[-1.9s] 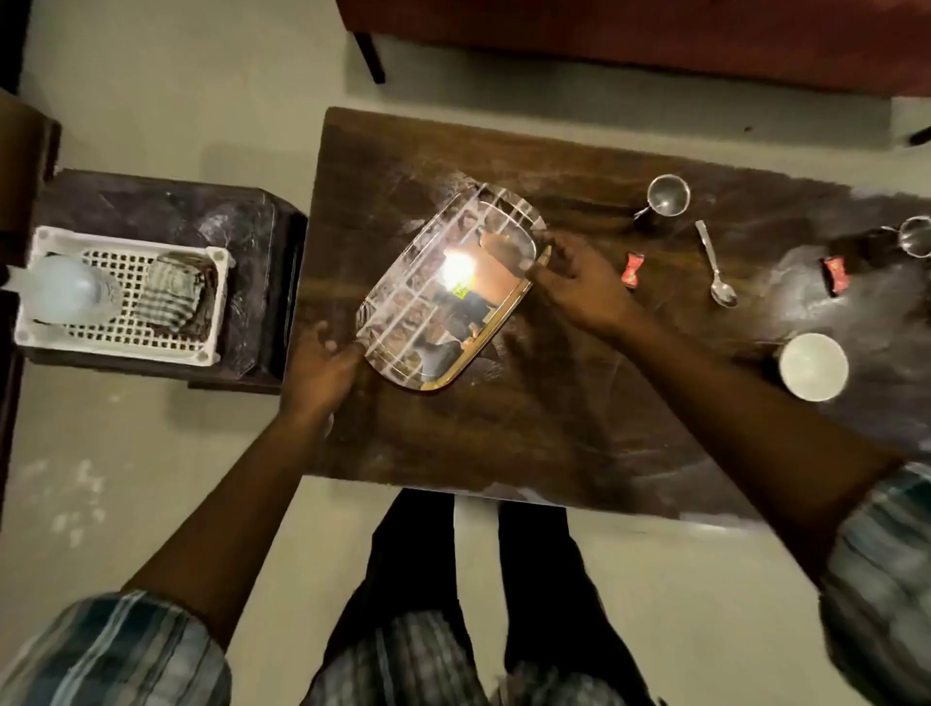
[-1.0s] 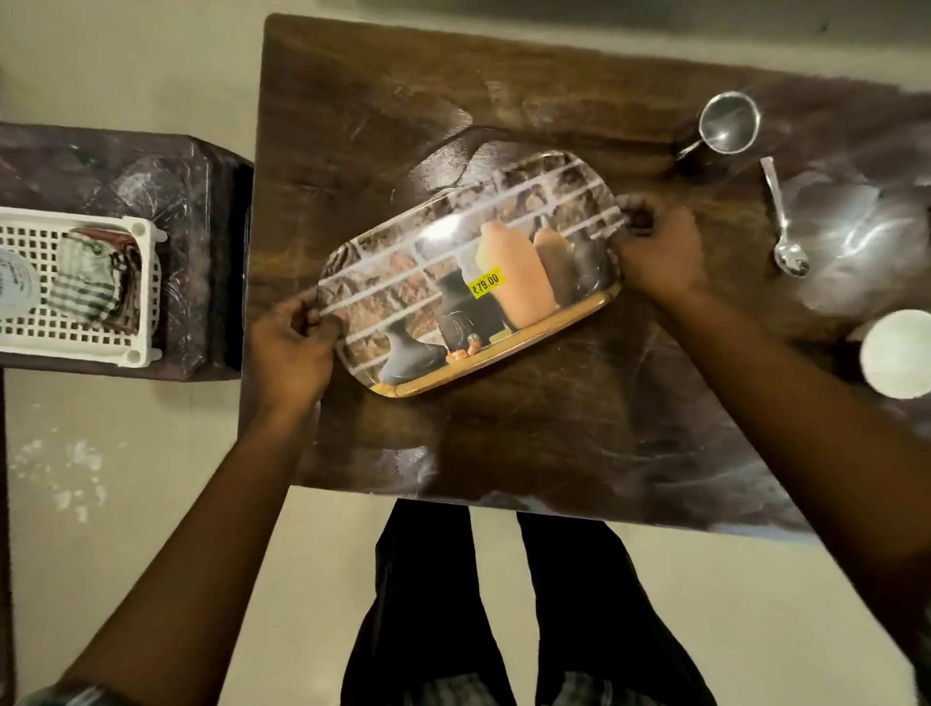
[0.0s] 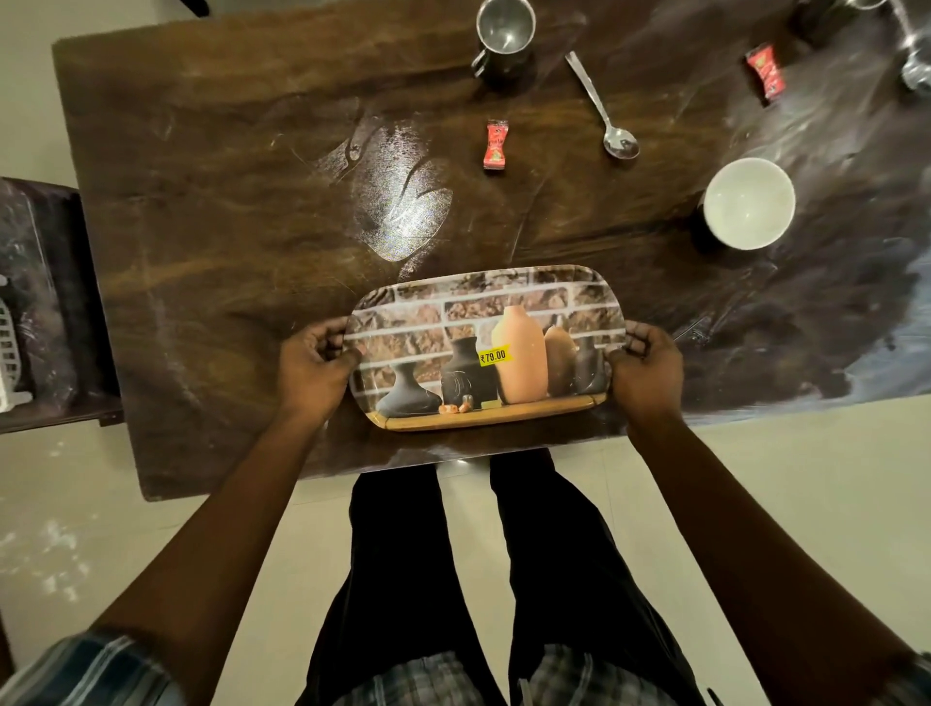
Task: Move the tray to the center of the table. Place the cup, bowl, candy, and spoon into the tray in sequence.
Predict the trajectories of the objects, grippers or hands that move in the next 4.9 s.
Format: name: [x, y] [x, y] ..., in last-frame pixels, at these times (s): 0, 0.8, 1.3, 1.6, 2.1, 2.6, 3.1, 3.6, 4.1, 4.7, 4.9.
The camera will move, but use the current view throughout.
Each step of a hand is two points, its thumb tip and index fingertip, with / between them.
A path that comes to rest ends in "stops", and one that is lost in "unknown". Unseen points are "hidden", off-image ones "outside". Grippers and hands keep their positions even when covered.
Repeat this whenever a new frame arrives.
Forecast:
small steel cup: [505, 29] [505, 29] [505, 29] [505, 29] [411, 133] [400, 321] [396, 328] stops
small steel cup: [851, 6] [851, 6] [851, 6] [851, 6] [851, 6] [851, 6] [851, 6] [851, 6] [851, 6] [851, 6] outside
left hand: [355, 356]/[348, 324] [374, 185]/[361, 161] [471, 42]/[462, 17] [476, 59]/[489, 31] [389, 162]/[379, 149] [389, 344]/[378, 325] [389, 351]/[372, 331] [378, 323]/[350, 304] [631, 130]/[631, 99] outside outside
right hand: [612, 356]/[622, 330] [619, 253]/[631, 225] [538, 41]/[530, 47] [537, 52]/[517, 44] [445, 131]/[428, 138] [423, 312]/[419, 301] [419, 314]/[417, 302] [453, 286]/[456, 268] [834, 123]/[822, 114] [883, 30]/[878, 22] [864, 24]/[858, 13]

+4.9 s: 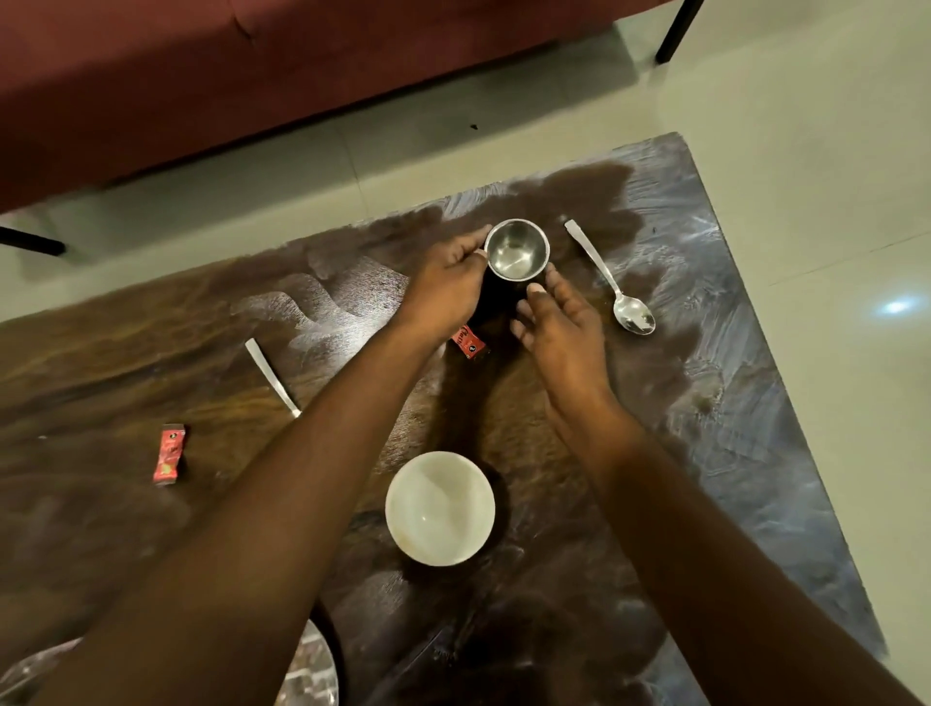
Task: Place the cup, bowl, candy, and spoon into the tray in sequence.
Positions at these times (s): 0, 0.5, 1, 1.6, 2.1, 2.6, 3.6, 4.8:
small steel cup: [516, 252] [376, 311] [78, 690] outside outside stops
white bowl: [439, 508] [439, 508] [439, 508] [439, 508] [439, 508] [439, 508] outside outside
left hand: [480, 256]/[495, 232] [334, 348]/[331, 320] outside/[75, 704] outside outside [336, 583]/[308, 523] outside outside
right hand: [530, 291]/[538, 267] [392, 326]/[400, 296] [95, 681]/[115, 636] outside/[112, 656] [95, 699]/[127, 642] [456, 545]/[481, 502] outside outside

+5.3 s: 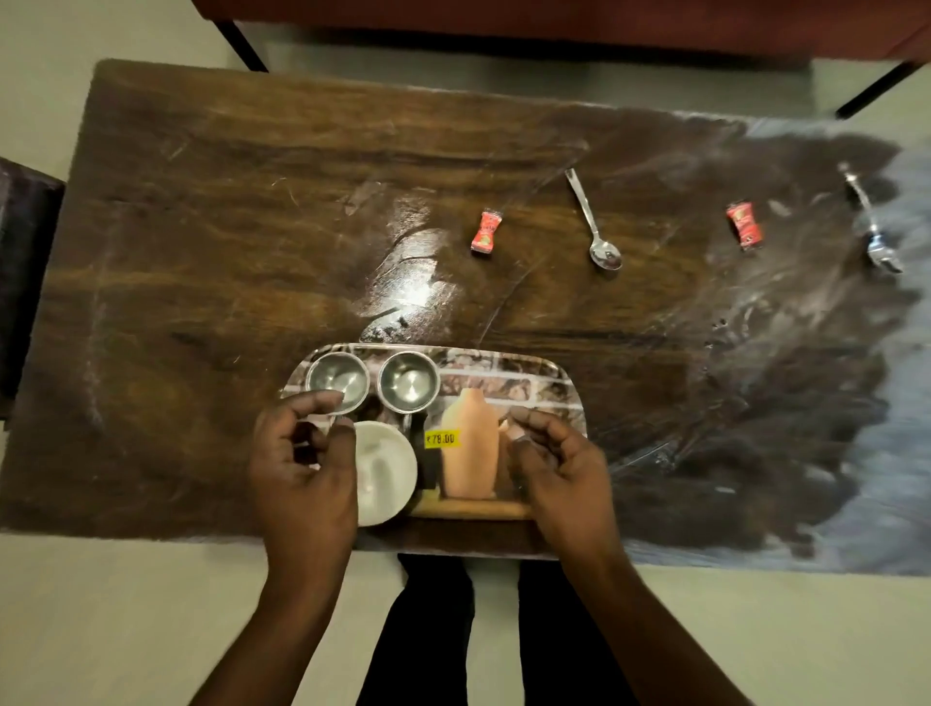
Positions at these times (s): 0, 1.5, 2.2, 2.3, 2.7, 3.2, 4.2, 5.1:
red wrapped candy: [486, 231] [498, 378] [474, 397] stops
red wrapped candy: [743, 226] [743, 226] [743, 226] [743, 226] [743, 226] [743, 226] [739, 236] [525, 402]
left hand: [349, 418]/[346, 394] [509, 404]/[509, 397] [477, 423]/[475, 426] [478, 423]/[476, 425] [489, 434]/[485, 439] [650, 328]/[640, 320] [722, 262]/[698, 241] [539, 433]/[552, 438]
right hand: [523, 433]/[521, 412] [510, 347]/[505, 343] [493, 374]/[483, 367] [493, 375]/[483, 368] [500, 366]/[492, 364] [718, 303]/[719, 304] [740, 258]/[741, 237] [534, 369]/[511, 360]

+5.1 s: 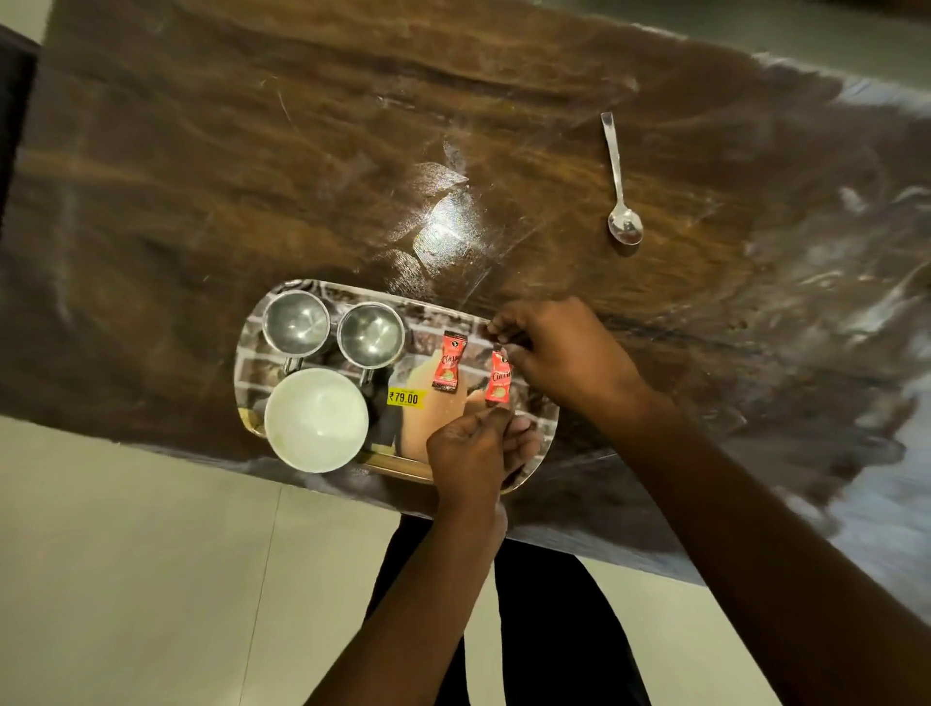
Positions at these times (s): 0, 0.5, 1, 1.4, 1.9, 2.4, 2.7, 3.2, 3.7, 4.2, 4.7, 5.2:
steel spoon: [618, 182] [618, 182] [618, 183] [610, 198] [490, 405] [462, 416] stops
steel spoon: outside outside outside outside outside outside outside outside outside outside [679, 329] [457, 455]
left hand: [509, 412]/[520, 420] [511, 400]/[517, 409] [532, 345]/[538, 366] [510, 286]/[515, 285] [449, 414]/[457, 419] [445, 417]/[450, 423] [446, 415]/[450, 418] [462, 414]/[464, 416] [852, 286]/[865, 280] [903, 271]/[895, 263] [655, 340]/[653, 339] [436, 458]/[441, 467]
right hand: [514, 344]/[492, 329] [552, 312]/[547, 303] [628, 235]/[634, 244] [641, 264]/[645, 262] [554, 428]/[555, 427] [530, 432]/[528, 434] [530, 426]/[530, 428] [560, 414]/[565, 426] outside outside [730, 394]/[731, 393] [518, 469]/[519, 471]

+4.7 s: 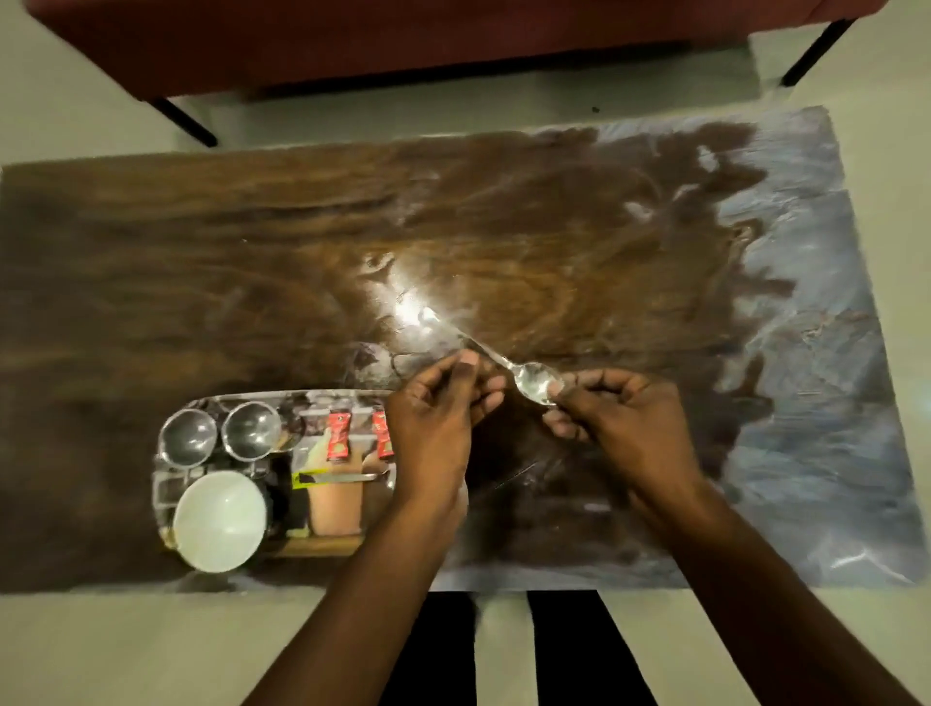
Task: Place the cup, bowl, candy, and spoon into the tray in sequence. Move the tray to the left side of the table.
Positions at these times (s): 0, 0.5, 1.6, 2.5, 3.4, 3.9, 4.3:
printed serving tray: [303, 473] [303, 473] [303, 473] [304, 477] outside outside outside
small steel cup: [189, 438] [189, 438] [189, 438] [189, 438] outside outside outside
small steel cup: [252, 432] [252, 432] [252, 432] [252, 432] outside outside outside
white bowl: [220, 521] [220, 521] [220, 521] [220, 521] outside outside outside
red wrapped candy: [337, 435] [337, 435] [337, 435] [337, 435] outside outside outside
red wrapped candy: [383, 432] [383, 432] [383, 432] [383, 432] outside outside outside
steel spoon: [364, 476] [364, 476] [364, 476] [364, 476] outside outside outside
steel spoon: [492, 355] [354, 520] [353, 522] [353, 522] outside outside outside
left hand: [463, 371]/[471, 370] [334, 529]/[338, 535] [293, 557]/[297, 567] [154, 497]/[160, 477] outside unknown
right hand: [547, 398]/[552, 397] [412, 519]/[409, 520] [426, 498]/[433, 508] [448, 471]/[434, 457] outside outside outside

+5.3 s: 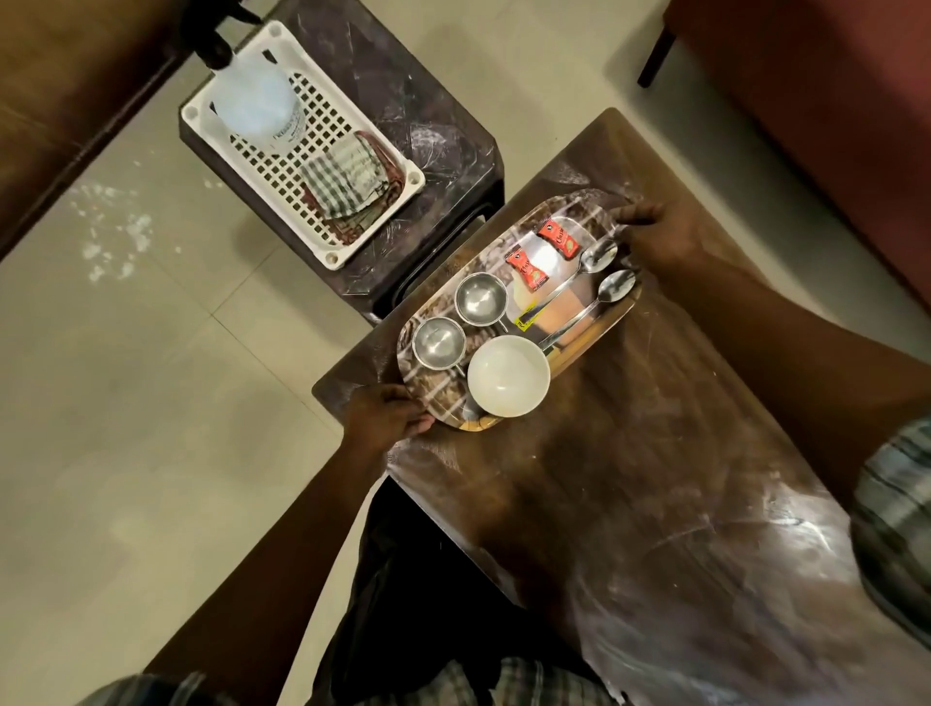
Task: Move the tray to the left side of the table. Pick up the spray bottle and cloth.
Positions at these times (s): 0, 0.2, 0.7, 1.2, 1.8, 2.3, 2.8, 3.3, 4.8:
spray bottle with black nozzle: [253, 96] [253, 96] [253, 96] [253, 96] [253, 96] [253, 96] [253, 96] [268, 94] outside
folded checkered cloth: [345, 178] [345, 178] [345, 178] [345, 178] [345, 178] [345, 178] [343, 167] [334, 175] outside
left hand: [420, 416]/[417, 408] [428, 407]/[424, 403] [420, 411]/[415, 411] [317, 437]/[329, 436] outside [48, 24]/outside [186, 98]/outside [252, 65]/[278, 29] outside
right hand: [626, 239]/[615, 225] [618, 232]/[609, 219] [617, 229]/[607, 213] [487, 352]/[477, 339] [246, 316]/[246, 291] [262, 181]/[311, 166] [297, 163]/[364, 152] [307, 165]/[336, 159] outside

